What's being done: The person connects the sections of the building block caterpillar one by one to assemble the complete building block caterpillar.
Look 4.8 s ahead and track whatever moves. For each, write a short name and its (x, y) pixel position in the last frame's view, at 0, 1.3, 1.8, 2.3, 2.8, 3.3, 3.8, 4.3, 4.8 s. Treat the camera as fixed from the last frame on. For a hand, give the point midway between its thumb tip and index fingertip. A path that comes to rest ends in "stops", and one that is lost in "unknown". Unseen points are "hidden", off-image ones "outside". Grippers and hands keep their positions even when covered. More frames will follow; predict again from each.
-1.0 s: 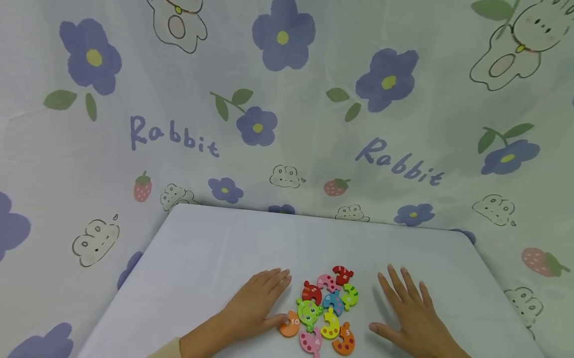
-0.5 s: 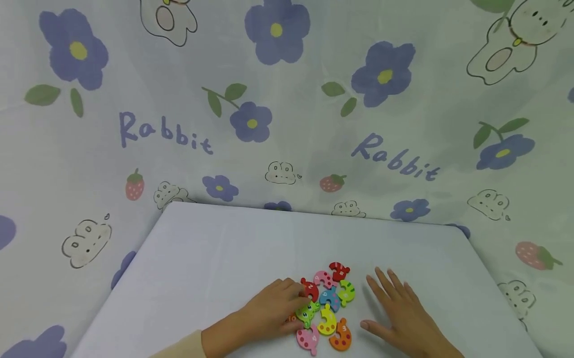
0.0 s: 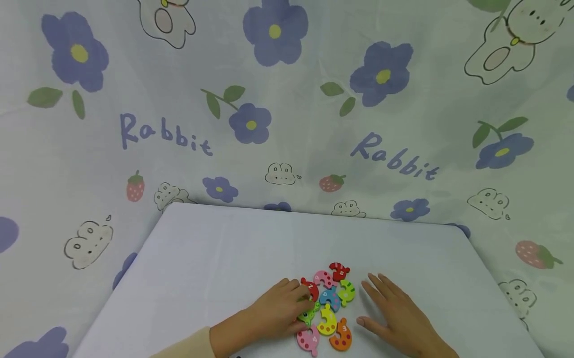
green caterpillar head block: (310, 314) (271, 289) (243, 294) (228, 297) (225, 296) stops
red number 2 block: (310, 289) (310, 289) (310, 289) (299, 279) (295, 281) (278, 277) (258, 279) (245, 288) (239, 290)
left hand: (308, 323) (265, 286) (229, 289) (210, 295) (218, 303) stops
right hand: (355, 308) (334, 303) (311, 290) (298, 286) (296, 288) (279, 283) (258, 285) (242, 294) (235, 297)

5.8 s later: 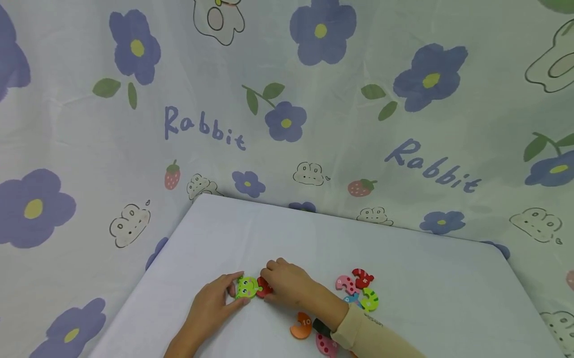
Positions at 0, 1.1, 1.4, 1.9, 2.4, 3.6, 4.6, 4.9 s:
right hand: (257, 293) (281, 293) (286, 293) (309, 283) (339, 297) (352, 349) (350, 343) (350, 340)

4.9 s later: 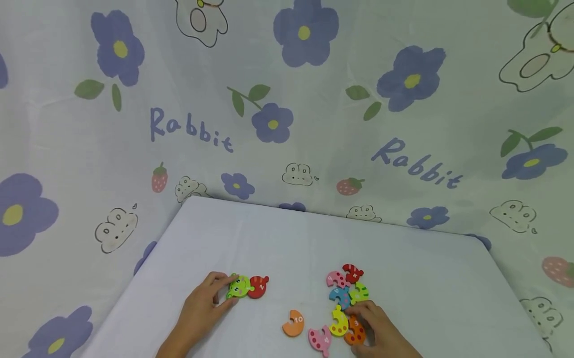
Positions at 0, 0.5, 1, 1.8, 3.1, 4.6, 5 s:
orange block with red dots: (355, 333) (356, 333) (355, 332) (354, 329) (353, 315) (336, 308) (332, 310)
right hand: (341, 336) (341, 335) (342, 334) (342, 334) (345, 317) (323, 311) (321, 313)

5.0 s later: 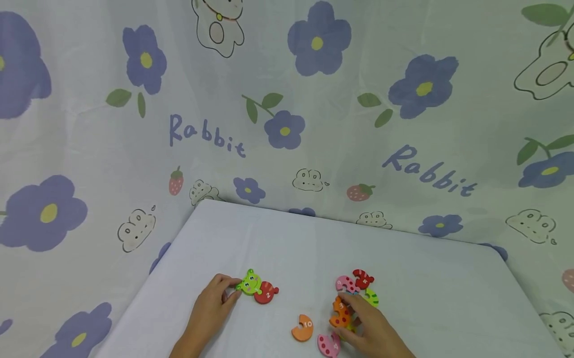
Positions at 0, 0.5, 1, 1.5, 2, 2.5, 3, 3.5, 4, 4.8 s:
orange block with red dots: (342, 314) (339, 315) (337, 310) (328, 309) (325, 310) (321, 307) (311, 305) (303, 305) (296, 307) (288, 304)
right hand: (330, 318) (327, 320) (325, 315) (317, 314) (313, 314) (310, 312) (301, 309) (291, 310) (283, 312) (276, 309)

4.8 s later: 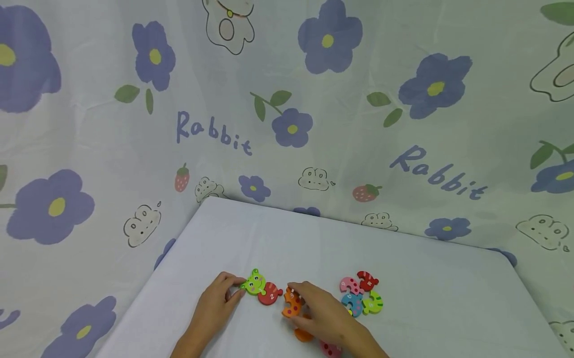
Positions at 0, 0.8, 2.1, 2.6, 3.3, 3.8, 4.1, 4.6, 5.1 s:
orange block with red dots: (292, 303) (287, 292) stops
orange number 10 tail block: (303, 335) (303, 335) (303, 335) (303, 335) (306, 327) (312, 321) stops
right hand: (280, 308) (275, 296) (275, 297) (289, 311) (295, 331) (298, 328) (299, 327) (302, 325) (312, 311)

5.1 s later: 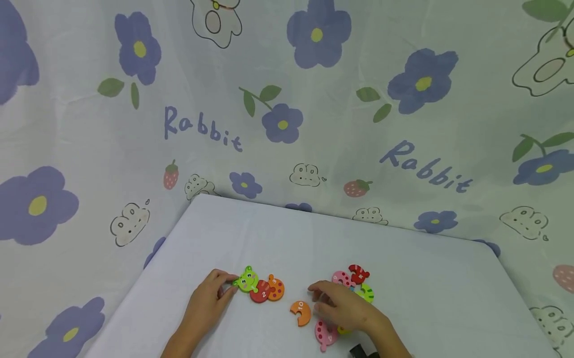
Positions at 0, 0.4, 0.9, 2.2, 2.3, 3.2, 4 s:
right hand: (305, 306) (314, 300) (339, 290) (354, 286) (353, 287) (355, 287) (358, 284)

